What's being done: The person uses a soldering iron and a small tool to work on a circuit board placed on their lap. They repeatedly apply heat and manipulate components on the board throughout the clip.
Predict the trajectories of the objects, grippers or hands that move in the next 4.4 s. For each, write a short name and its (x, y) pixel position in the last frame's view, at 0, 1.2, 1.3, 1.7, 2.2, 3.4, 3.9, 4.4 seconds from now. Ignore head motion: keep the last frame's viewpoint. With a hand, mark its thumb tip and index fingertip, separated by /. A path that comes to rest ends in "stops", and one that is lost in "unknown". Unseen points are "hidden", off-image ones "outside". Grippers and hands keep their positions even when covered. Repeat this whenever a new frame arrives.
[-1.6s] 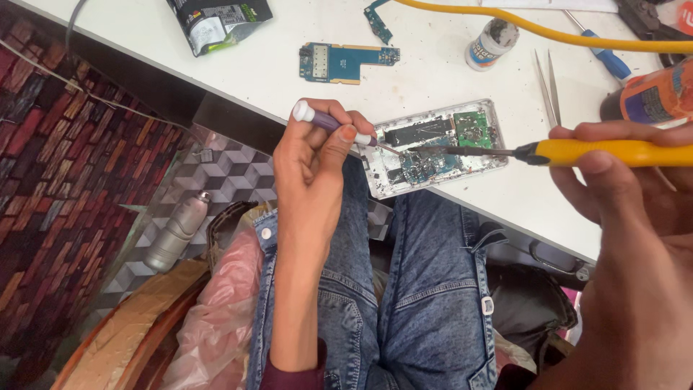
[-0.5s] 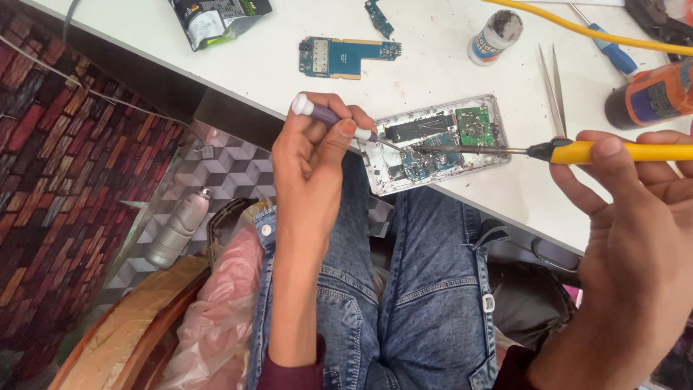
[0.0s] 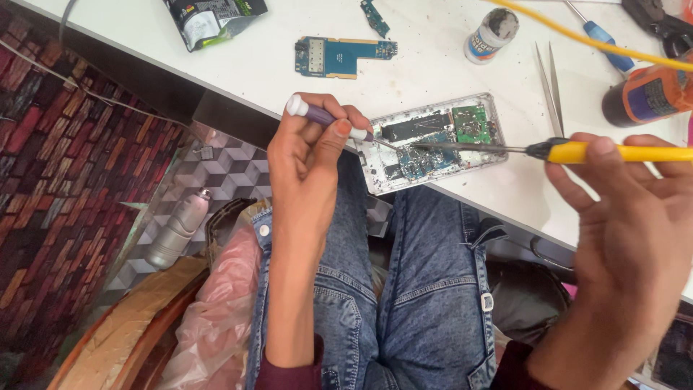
yellow-handled soldering iron: (580, 152) (597, 155) (596, 161) (594, 162) (609, 157) (568, 147) (605, 151) (595, 151)
right hand: (606, 143)/(638, 135) (639, 165)/(632, 145) (633, 172)/(626, 151) (607, 167)/(638, 140) (650, 166)/(647, 150) (601, 156)/(630, 121) (663, 152)/(643, 132) (637, 159)/(627, 139)

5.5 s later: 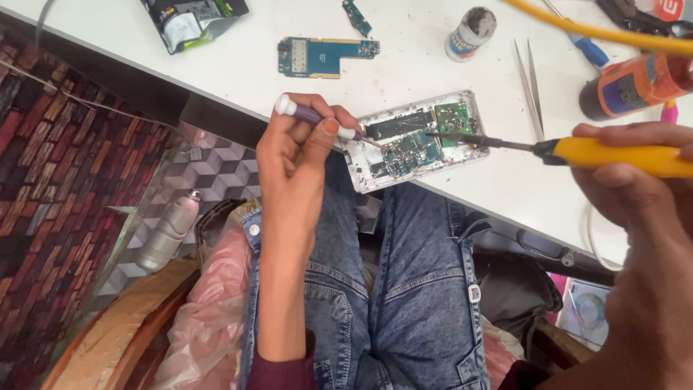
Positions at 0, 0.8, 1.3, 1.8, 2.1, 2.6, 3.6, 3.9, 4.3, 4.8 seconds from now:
yellow-handled soldering iron: (587, 153) (563, 151) (572, 164) (584, 155) (560, 159) (550, 155) (563, 160) (559, 158) (547, 145) (585, 148)
right hand: (618, 168)/(624, 147) (582, 160)/(615, 143) (567, 174)/(624, 158) (618, 166)/(617, 141) (582, 163)/(611, 136) (578, 155)/(600, 130) (601, 159)/(591, 143) (596, 164)/(586, 146) (580, 148)/(592, 120) (629, 151)/(614, 140)

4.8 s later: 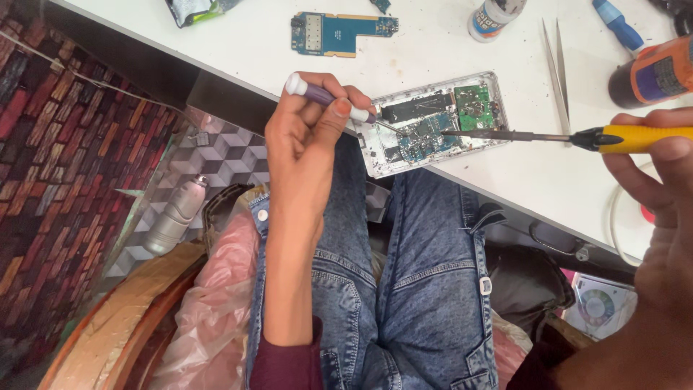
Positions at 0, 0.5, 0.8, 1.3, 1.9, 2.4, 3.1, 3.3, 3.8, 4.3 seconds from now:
yellow-handled soldering iron: (612, 139) (601, 141) (585, 144) (589, 142) (582, 139) (583, 134) (590, 134) (598, 133) (588, 131) (595, 137)
right hand: (661, 141)/(645, 130) (646, 147)/(630, 129) (614, 153)/(614, 129) (608, 157)/(631, 133) (607, 142)/(624, 119) (610, 139)/(620, 116) (629, 133)/(641, 104) (645, 139)/(638, 111) (630, 136)/(629, 116) (654, 138)/(631, 121)

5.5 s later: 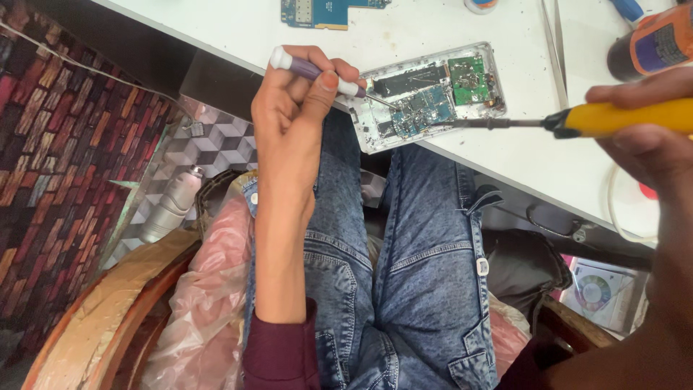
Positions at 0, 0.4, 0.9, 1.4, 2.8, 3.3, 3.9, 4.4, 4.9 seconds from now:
yellow-handled soldering iron: (593, 120) (577, 114) (562, 119) (565, 105) (598, 97) (590, 94) (595, 101) (595, 88) (598, 86)
right hand: (632, 119)/(614, 101) (611, 116)/(598, 99) (586, 125)/(567, 119) (608, 86)/(581, 82) (658, 120)/(629, 96) (650, 109)/(618, 93) (652, 108)/(619, 88) (647, 95)/(615, 82) (655, 114)/(625, 97)

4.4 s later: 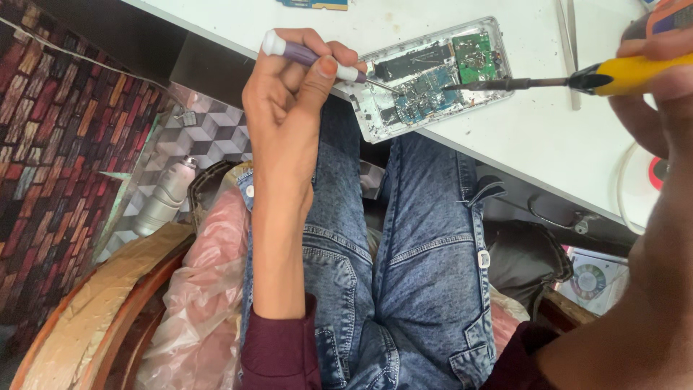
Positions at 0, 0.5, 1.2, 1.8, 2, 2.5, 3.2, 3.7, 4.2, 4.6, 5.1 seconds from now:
yellow-handled soldering iron: (609, 77) (612, 75) (603, 71) (607, 74) (610, 77) (616, 72) (598, 70) (603, 70) (594, 92) stops
left hand: (332, 57)/(327, 50) (333, 57)/(328, 51) (332, 54)/(328, 52) (333, 55)/(330, 51) (333, 56)/(330, 53) (330, 56)/(328, 58) (333, 57)/(330, 57) (338, 59)/(334, 59) (341, 60)/(340, 65) (338, 59)/(337, 65) (333, 57)/(333, 62)
right hand: (665, 85)/(630, 70) (673, 105)/(640, 86) (668, 104)/(639, 74) (664, 111)/(625, 87) (628, 89)/(627, 64) (682, 124)/(621, 95) (662, 74)/(622, 61) (648, 70)/(622, 52) (643, 79)/(618, 60) (640, 78)/(613, 61) (655, 92)/(626, 73)

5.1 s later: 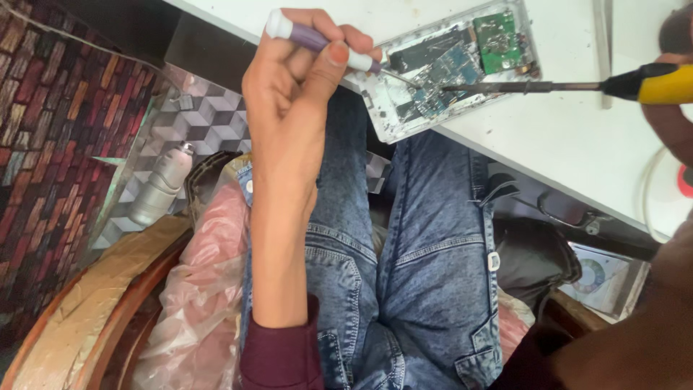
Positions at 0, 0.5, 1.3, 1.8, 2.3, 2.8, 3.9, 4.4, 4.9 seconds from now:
yellow-handled soldering iron: (626, 86) (650, 70) (662, 77) (638, 89) (632, 76) (631, 85) (630, 111) (644, 92) (646, 94)
purple and white precision screwdriver: (324, 46) (322, 60) stops
left hand: (343, 43)/(342, 48) (341, 54)/(334, 47) (339, 54)/(333, 50) (336, 53)/(331, 48) (336, 53)/(331, 48) (339, 54)/(332, 47) (343, 54)/(338, 45) (332, 54)/(331, 49) (340, 55)/(337, 47)
right hand: (691, 89)/(659, 68) outside outside outside outside (670, 103)/(662, 76) outside/(678, 100) outside/(689, 80) outside

